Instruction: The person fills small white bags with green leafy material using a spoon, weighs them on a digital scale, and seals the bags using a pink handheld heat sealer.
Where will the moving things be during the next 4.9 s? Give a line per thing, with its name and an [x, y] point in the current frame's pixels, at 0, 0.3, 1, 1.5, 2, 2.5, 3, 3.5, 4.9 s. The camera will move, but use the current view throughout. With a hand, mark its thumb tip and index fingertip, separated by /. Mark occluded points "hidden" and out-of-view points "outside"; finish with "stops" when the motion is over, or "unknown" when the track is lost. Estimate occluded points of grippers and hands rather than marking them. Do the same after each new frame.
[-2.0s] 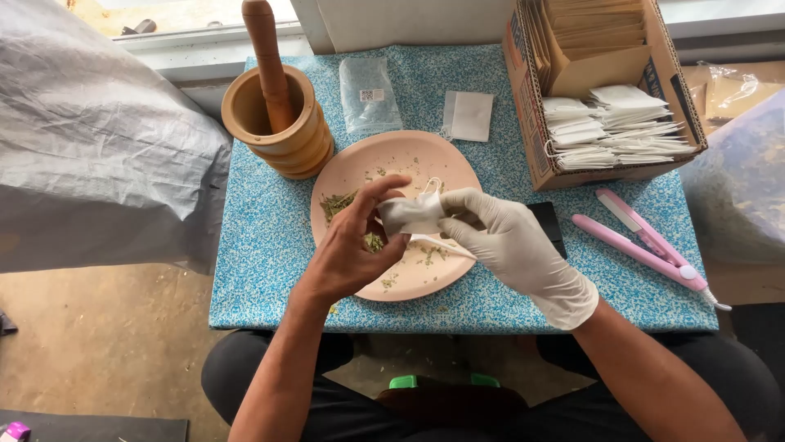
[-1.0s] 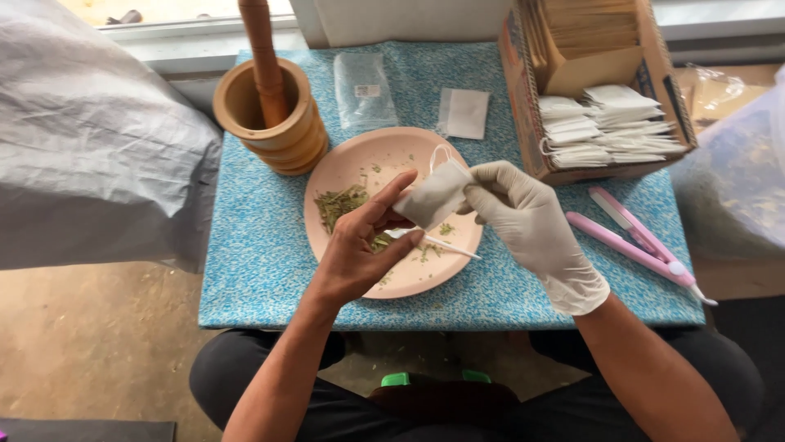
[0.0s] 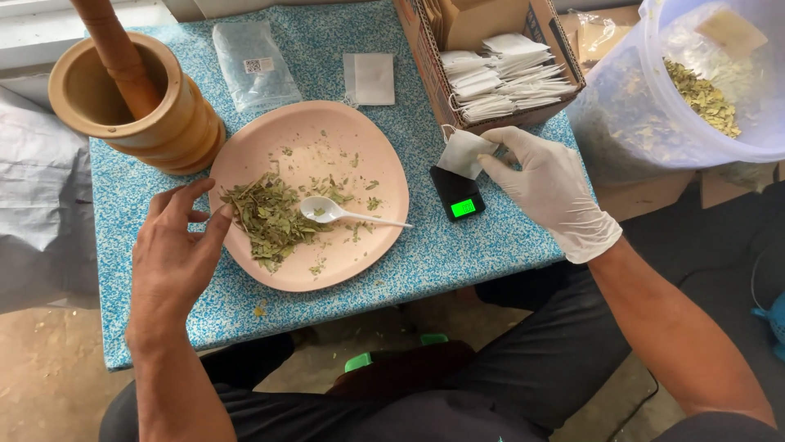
white tea bag filled with leaves: [464, 153] [463, 155] [462, 157] [462, 157] [462, 158] [466, 143] [458, 165] [459, 166] [299, 193]
left hand: [226, 208]/[212, 181] [211, 210]/[209, 183] [207, 209]/[198, 182] [207, 200]/[188, 171] [207, 201]/[188, 170] [265, 183]/[268, 161] [244, 179]/[250, 160] [242, 177]/[248, 158] [277, 214]/[271, 168]
right hand: [482, 160]/[484, 140] [484, 159]/[483, 146] [481, 161]/[480, 147] [481, 162]/[479, 148] [480, 164]/[479, 149] [486, 149]/[485, 141] [475, 163]/[473, 146] [476, 165]/[473, 152] [367, 212]/[365, 205]

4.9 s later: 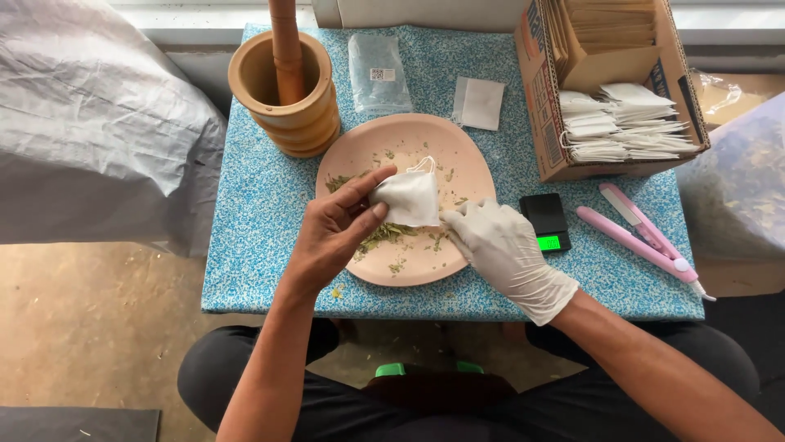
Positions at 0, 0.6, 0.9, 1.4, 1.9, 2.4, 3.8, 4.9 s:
white tea bag filled with leaves: [408, 199] [405, 191] [408, 196] [398, 196] [397, 199] [393, 199] [544, 177] [531, 218]
white plastic spoon: hidden [484, 186] [478, 197] [436, 203] [433, 204] [437, 202] [467, 227] [467, 227]
left hand: [386, 213]/[389, 171] [386, 199]/[388, 169] [390, 203]/[391, 172] [375, 193]/[380, 167] [381, 195]/[389, 177] [372, 199]/[374, 181] [394, 193]/[386, 178] [322, 216]/[303, 176]
right hand: [450, 229]/[451, 222] [523, 200]/[509, 178] [509, 208]/[493, 188] [466, 205]/[448, 197] [458, 214]/[443, 200] [461, 213]/[444, 199] [556, 187]/[560, 178] [576, 221]/[540, 206]

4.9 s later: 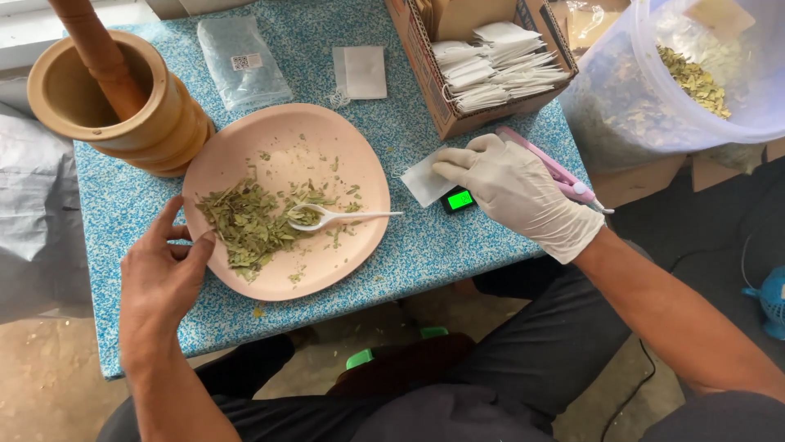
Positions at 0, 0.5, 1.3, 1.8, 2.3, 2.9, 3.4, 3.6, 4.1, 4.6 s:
white tea bag filled with leaves: [428, 179] [439, 173] [439, 173] [414, 168] [363, 159] [385, 164] [379, 186] [363, 187] [344, 177] [377, 155]
pink handheld heat sealer: [548, 166] [548, 166] [548, 166] [548, 166] [548, 166] [548, 166] [548, 166] [548, 166] [525, 158] [564, 164]
left hand: [211, 234]/[178, 195] [191, 233]/[160, 201] [121, 145]/[132, 136] [87, 134]/[90, 116] [364, 187]/[359, 160] [293, 161]/[256, 119] [373, 210]/[366, 178] [358, 199]/[343, 150] [344, 189]/[304, 120] [376, 167]/[348, 95]
right hand: [475, 171]/[438, 165] [485, 154]/[461, 123] [439, 149]/[433, 132] [431, 150]/[448, 160] [381, 143]/[385, 131] [379, 160]/[377, 160] [382, 169]/[366, 101] [423, 167]/[414, 100] [509, 183]/[532, 135] [543, 176]/[503, 138]

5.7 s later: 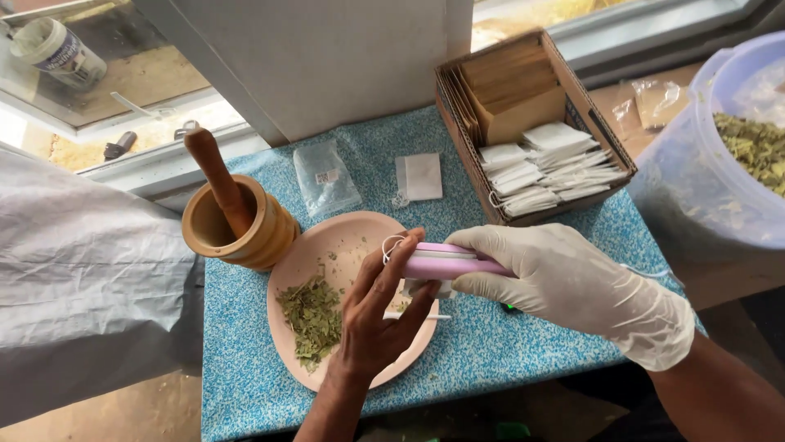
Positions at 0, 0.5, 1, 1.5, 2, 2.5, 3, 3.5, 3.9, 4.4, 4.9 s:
white tea bag filled with leaves: [427, 282] [421, 290] hidden hidden hidden hidden [406, 295] [407, 287] [406, 287] [403, 283] [408, 291]
pink handheld heat sealer: [472, 262] [470, 269] [460, 277] [438, 284] [429, 282] [423, 270] [418, 279] [408, 276] [413, 269] [404, 273] [407, 273]
left hand: [432, 280]/[410, 240] [431, 282]/[406, 244] [421, 296]/[403, 238] [410, 308]/[402, 273] [406, 309]/[400, 275] [394, 291]/[378, 237] [399, 292]/[398, 276] [392, 286]/[398, 266] stops
right hand: [456, 286]/[447, 249] [448, 290]/[440, 256] [449, 296]/[433, 258] [438, 304]/[423, 265] [436, 302]/[423, 263] [439, 295]/[427, 254] [430, 292]/[417, 273] [433, 278]/[420, 274] [444, 275]/[428, 263] [435, 277]/[422, 268] [441, 274]/[430, 258]

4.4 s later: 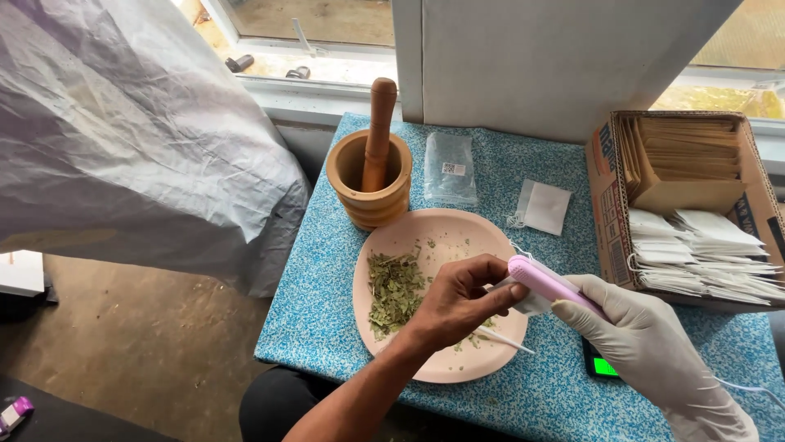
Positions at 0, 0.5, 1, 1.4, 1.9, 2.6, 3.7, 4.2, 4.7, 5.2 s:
white tea bag filled with leaves: [529, 298] [533, 307] [532, 304] [527, 308] [534, 304] [514, 265] [509, 317] [505, 306] [501, 285] [706, 189]
pink handheld heat sealer: [561, 291] [564, 290] [562, 290] [564, 292] [566, 292] [601, 312] [733, 394] stops
left hand: [521, 295]/[526, 283] [521, 291]/[529, 283] [521, 293]/[529, 282] [520, 293]/[523, 280] [524, 296]/[529, 284] [500, 272]/[502, 267] [493, 311]/[493, 305] [497, 308]/[492, 299] [495, 294]/[490, 281] [432, 253]/[434, 249]
right hand: [559, 307]/[540, 292] [564, 306]/[550, 287] [560, 307]/[547, 287] [563, 310]/[551, 287] [564, 311]/[552, 286] [594, 333]/[588, 283] [716, 382]/[740, 360] [505, 312]/[508, 230] [507, 289]/[498, 274] [734, 193]/[716, 186]

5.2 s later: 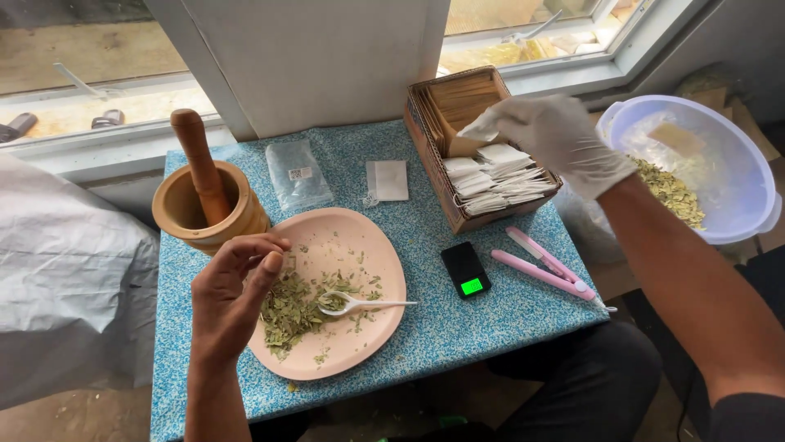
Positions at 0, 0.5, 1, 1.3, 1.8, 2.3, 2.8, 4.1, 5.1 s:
white tea bag filled with leaves: [480, 128] [457, 169] hidden hidden hidden [466, 164] stops
empty white tea bag: [389, 180] [389, 180] [389, 180] [389, 180] [389, 180] [393, 178] [391, 178] [378, 187] [306, 278]
left hand: [279, 258]/[282, 253] [290, 274]/[296, 263] [275, 277]/[279, 274] [269, 275]/[276, 274] [263, 277]/[275, 275] [274, 277]/[281, 276] [274, 277]/[282, 275] [291, 275]/[287, 261] [300, 276]/[305, 267]
right hand: [490, 126]/[480, 124] [457, 163]/[475, 180] [435, 158]/[464, 179] [441, 165]/[458, 175] [444, 134]/[448, 125] [399, 203]/[402, 190] [397, 199]/[399, 190] [364, 179]/[354, 145] [331, 290]/[315, 254]

